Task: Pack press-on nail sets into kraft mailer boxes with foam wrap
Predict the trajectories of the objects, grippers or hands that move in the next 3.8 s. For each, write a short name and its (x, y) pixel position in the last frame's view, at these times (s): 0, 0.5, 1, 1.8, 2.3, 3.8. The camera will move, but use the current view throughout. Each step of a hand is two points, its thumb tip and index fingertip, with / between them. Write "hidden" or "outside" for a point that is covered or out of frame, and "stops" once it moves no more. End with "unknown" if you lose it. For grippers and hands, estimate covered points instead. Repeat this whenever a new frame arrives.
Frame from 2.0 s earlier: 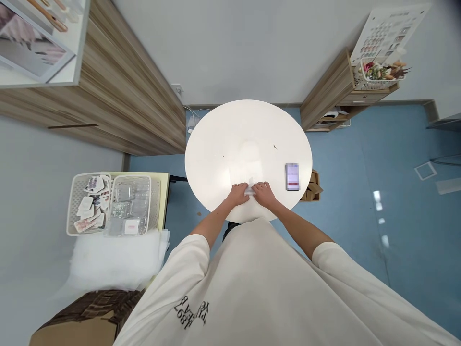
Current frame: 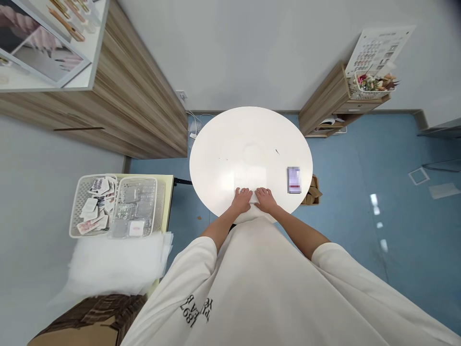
nail set in white foam wrap: (252, 193) (253, 194) (251, 183) (251, 184) (248, 183) (244, 181)
left hand: (248, 204)/(253, 194) (250, 203)/(252, 196) (249, 195)/(255, 184) (248, 196)/(256, 185) (249, 197)/(255, 184) (240, 186)/(235, 183)
right hand: (256, 203)/(254, 193) (256, 202)/(255, 192) (257, 183)/(255, 179) (262, 186)/(268, 184) (262, 188)/(264, 187) (253, 195)/(251, 182)

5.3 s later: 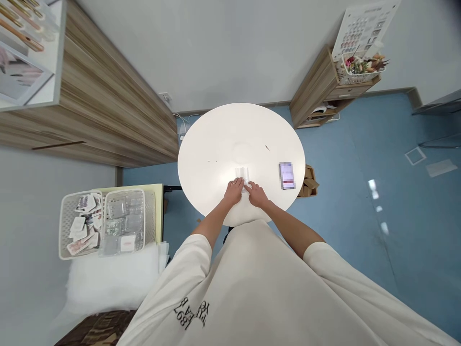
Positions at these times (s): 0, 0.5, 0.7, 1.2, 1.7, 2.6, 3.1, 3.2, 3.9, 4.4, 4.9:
nail set in white foam wrap: (242, 177) (242, 181) (242, 180) (241, 176) (240, 175) (205, 177) (200, 177) stops
left hand: (238, 193)/(245, 181) (243, 194)/(244, 185) (242, 191)/(243, 183) (241, 188)/(236, 177) (242, 195)/(243, 180) (199, 198)/(203, 181) (196, 196)/(199, 181) (197, 196)/(200, 182) (223, 233)/(221, 218) (199, 261)/(193, 247) (145, 268)/(147, 259)
right hand: (252, 196)/(245, 185) (250, 192)/(245, 187) (249, 190)/(244, 186) (244, 173)/(242, 171) (248, 182)/(244, 174) (210, 190)/(206, 178) (210, 189)/(210, 180) (215, 190)/(215, 182) (237, 221)/(233, 213) (213, 240)/(208, 234) (161, 249)/(156, 246)

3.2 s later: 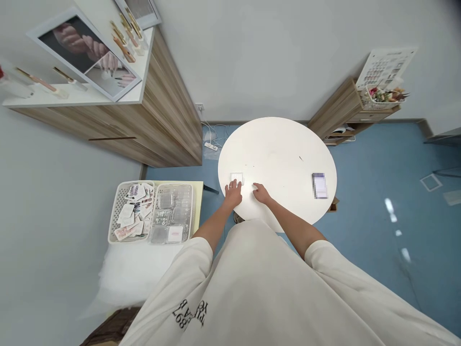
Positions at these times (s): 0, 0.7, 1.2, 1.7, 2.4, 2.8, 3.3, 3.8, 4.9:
left hand: (239, 195)/(241, 182) (266, 233)/(263, 218) (245, 257)/(240, 243) (197, 258)/(197, 249) outside/(118, 335) outside/(129, 340) outside/(130, 338) unknown
right hand: (256, 191)/(254, 184) (279, 222)/(273, 215) (257, 239)/(251, 233) (210, 241)/(204, 238) (138, 326)/(133, 324) (137, 342)/(126, 343) outside outside outside/(90, 345)

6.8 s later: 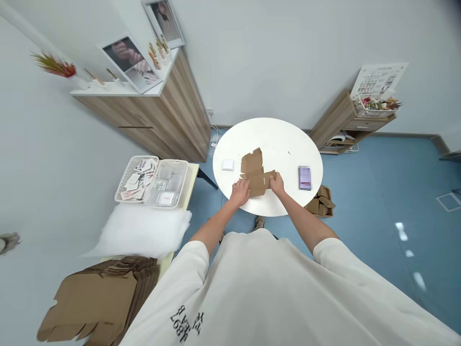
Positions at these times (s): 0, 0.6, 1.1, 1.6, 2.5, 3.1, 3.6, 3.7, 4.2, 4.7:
kraft mailer box: (254, 175) (260, 176) (262, 171) stops
left hand: (248, 191)/(250, 182) (255, 199)/(257, 191) (254, 191)/(257, 185) (259, 187)/(262, 178) (258, 186)/(261, 180) (247, 185)/(248, 172) (248, 182)/(249, 177) (248, 183)/(251, 177) (254, 188)/(256, 180) (252, 187)/(254, 183)
right hand: (272, 177)/(272, 173) (269, 195)/(266, 190) (268, 191)/(266, 188) (271, 175)/(270, 173) (266, 181)/(267, 171) (264, 186)/(266, 171) stops

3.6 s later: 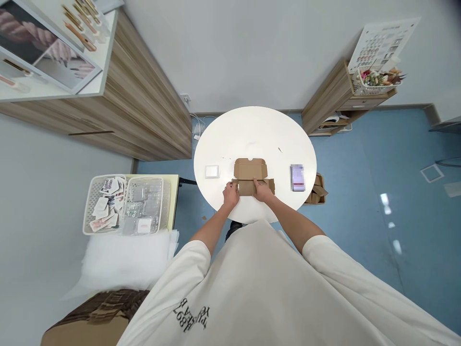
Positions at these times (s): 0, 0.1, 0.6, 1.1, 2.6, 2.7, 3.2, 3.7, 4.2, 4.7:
left hand: (235, 192)/(237, 185) (236, 193)/(238, 185) (243, 198)/(245, 189) (241, 198)/(243, 191) (241, 195)/(246, 182) stops
right hand: (254, 195)/(255, 177) (254, 195)/(255, 177) (254, 195)/(255, 177) (254, 195)/(255, 176) (271, 195)/(272, 182) (268, 192)/(270, 180) (260, 189)/(262, 179) (263, 193)/(261, 191) (258, 192)/(258, 183) (257, 195)/(255, 180)

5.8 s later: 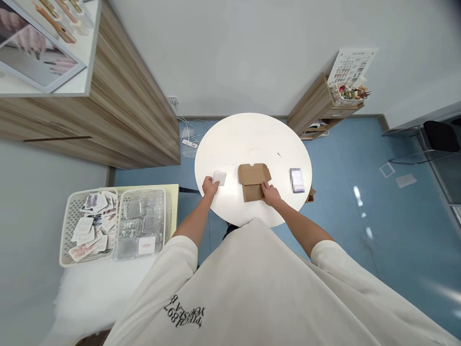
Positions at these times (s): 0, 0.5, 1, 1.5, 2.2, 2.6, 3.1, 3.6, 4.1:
nail set in white foam wrap: (219, 178) (256, 190) (267, 192) (270, 192) (274, 192) (274, 192) (274, 192) hidden hidden
left hand: (218, 182)/(213, 181) (251, 193)/(247, 190) (257, 195)/(254, 192) (257, 201)/(259, 198) (247, 180)/(242, 176) (251, 182)/(248, 180) (242, 168)/(245, 171) (247, 189)/(246, 183) (247, 200)/(248, 190)
right hand: (264, 199)/(260, 185) (264, 199)/(261, 186) (264, 198)/(262, 185) (263, 198)/(262, 184) (273, 179)/(272, 175) (269, 180)/(268, 178) (282, 168)/(270, 169) (270, 185)/(267, 181) (268, 197)/(265, 188)

